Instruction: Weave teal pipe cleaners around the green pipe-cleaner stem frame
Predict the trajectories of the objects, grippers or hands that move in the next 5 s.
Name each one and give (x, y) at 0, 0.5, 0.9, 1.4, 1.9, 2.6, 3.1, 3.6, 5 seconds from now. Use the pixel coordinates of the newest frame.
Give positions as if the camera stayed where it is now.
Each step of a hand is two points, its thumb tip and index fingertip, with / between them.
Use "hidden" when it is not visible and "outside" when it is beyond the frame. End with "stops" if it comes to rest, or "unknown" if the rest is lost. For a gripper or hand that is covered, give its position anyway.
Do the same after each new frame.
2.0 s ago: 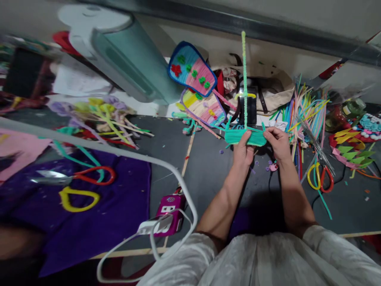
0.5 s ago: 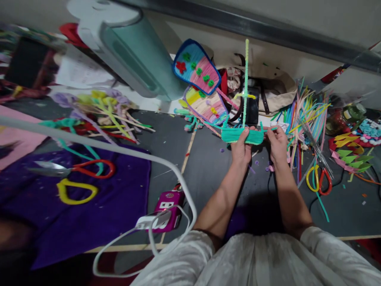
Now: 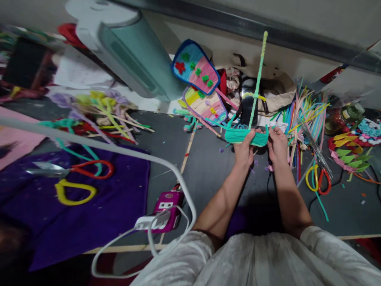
right hand: (269, 127)/(272, 130) (263, 130)/(263, 132) (264, 131)/(265, 132) (265, 132)/(269, 123) (262, 134)/(259, 131) (268, 129)/(270, 130) (268, 129)/(272, 130) (265, 131)/(264, 131) (266, 131)/(265, 127)

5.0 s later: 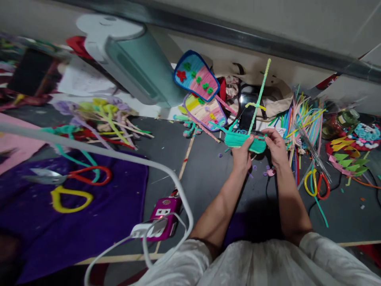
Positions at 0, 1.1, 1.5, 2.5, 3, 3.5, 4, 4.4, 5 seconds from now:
right hand: (265, 136)/(263, 132) (267, 134)/(267, 136) (270, 133)/(271, 136) (263, 137)/(263, 136) (265, 134)/(263, 138) (260, 137)/(263, 141) (269, 135)/(265, 141) (270, 132)/(267, 138) (264, 137)/(263, 138)

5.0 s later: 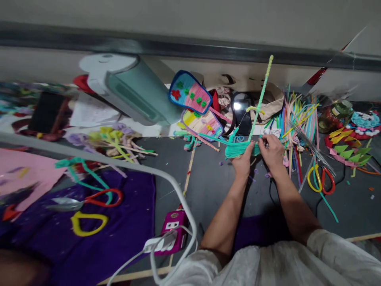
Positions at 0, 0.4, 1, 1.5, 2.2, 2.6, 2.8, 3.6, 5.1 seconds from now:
green pipe-cleaner stem frame with teal weaving: (244, 147) (244, 145) (247, 148) (251, 147) (245, 145) (243, 145) (245, 144) (249, 143) (255, 145)
left hand: (253, 143)/(249, 142) (250, 141)/(247, 141) (255, 144)/(253, 143) (260, 146)/(258, 147) (253, 141)/(249, 141) (250, 140)/(247, 140) (244, 138)/(244, 137) (236, 136)/(236, 137) (245, 140)/(239, 141)

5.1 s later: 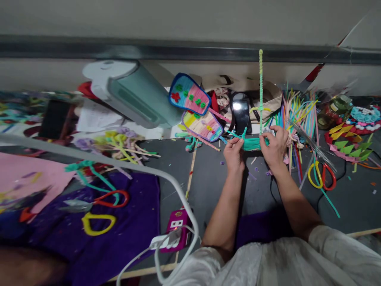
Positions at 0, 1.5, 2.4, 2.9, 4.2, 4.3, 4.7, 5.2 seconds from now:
right hand: (261, 136)/(262, 138) (258, 133)/(261, 129) (258, 133)/(263, 126) (253, 137)/(254, 135) (259, 135)/(263, 131) (259, 135)/(264, 130) (254, 137)/(256, 134) (255, 137)/(258, 135)

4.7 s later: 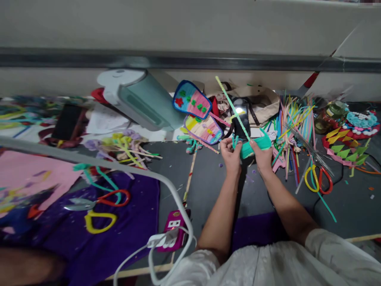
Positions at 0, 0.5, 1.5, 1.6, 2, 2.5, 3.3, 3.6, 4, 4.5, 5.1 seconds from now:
left hand: (242, 141)/(232, 142) (235, 141)/(232, 148) (234, 140)/(233, 142) (237, 141)/(235, 142) (239, 141)/(237, 142) (238, 140)/(238, 142) (232, 140)/(233, 144) (233, 138)/(234, 143) (235, 139)/(231, 144) (237, 142)/(234, 142) (238, 143)/(231, 139)
right hand: (251, 141)/(254, 138) (252, 140)/(255, 139) (248, 142)/(256, 133) (248, 141)/(257, 132) (253, 139)/(257, 136) (253, 138)/(258, 136) (247, 144)/(248, 144) (251, 140)/(255, 134) (248, 142)/(250, 141) (247, 144)/(248, 143) (251, 141)/(254, 139)

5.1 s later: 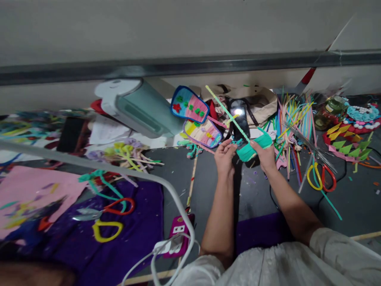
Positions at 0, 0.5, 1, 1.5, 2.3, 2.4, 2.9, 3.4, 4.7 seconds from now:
left hand: (237, 145)/(231, 142) (238, 145)/(233, 140) (243, 145)/(240, 145) (233, 144)/(230, 146) (234, 143)/(231, 144) (236, 144)/(232, 144) (236, 144)/(231, 140) (241, 146)/(227, 139) (232, 142)/(230, 146)
right hand: (251, 142)/(254, 139) (253, 141)/(257, 138) (252, 141)/(256, 139) (251, 141)/(255, 138) (247, 144)/(248, 144) (246, 145)/(247, 145) (251, 142)/(253, 139) (249, 143)/(252, 141) (247, 144)/(249, 143)

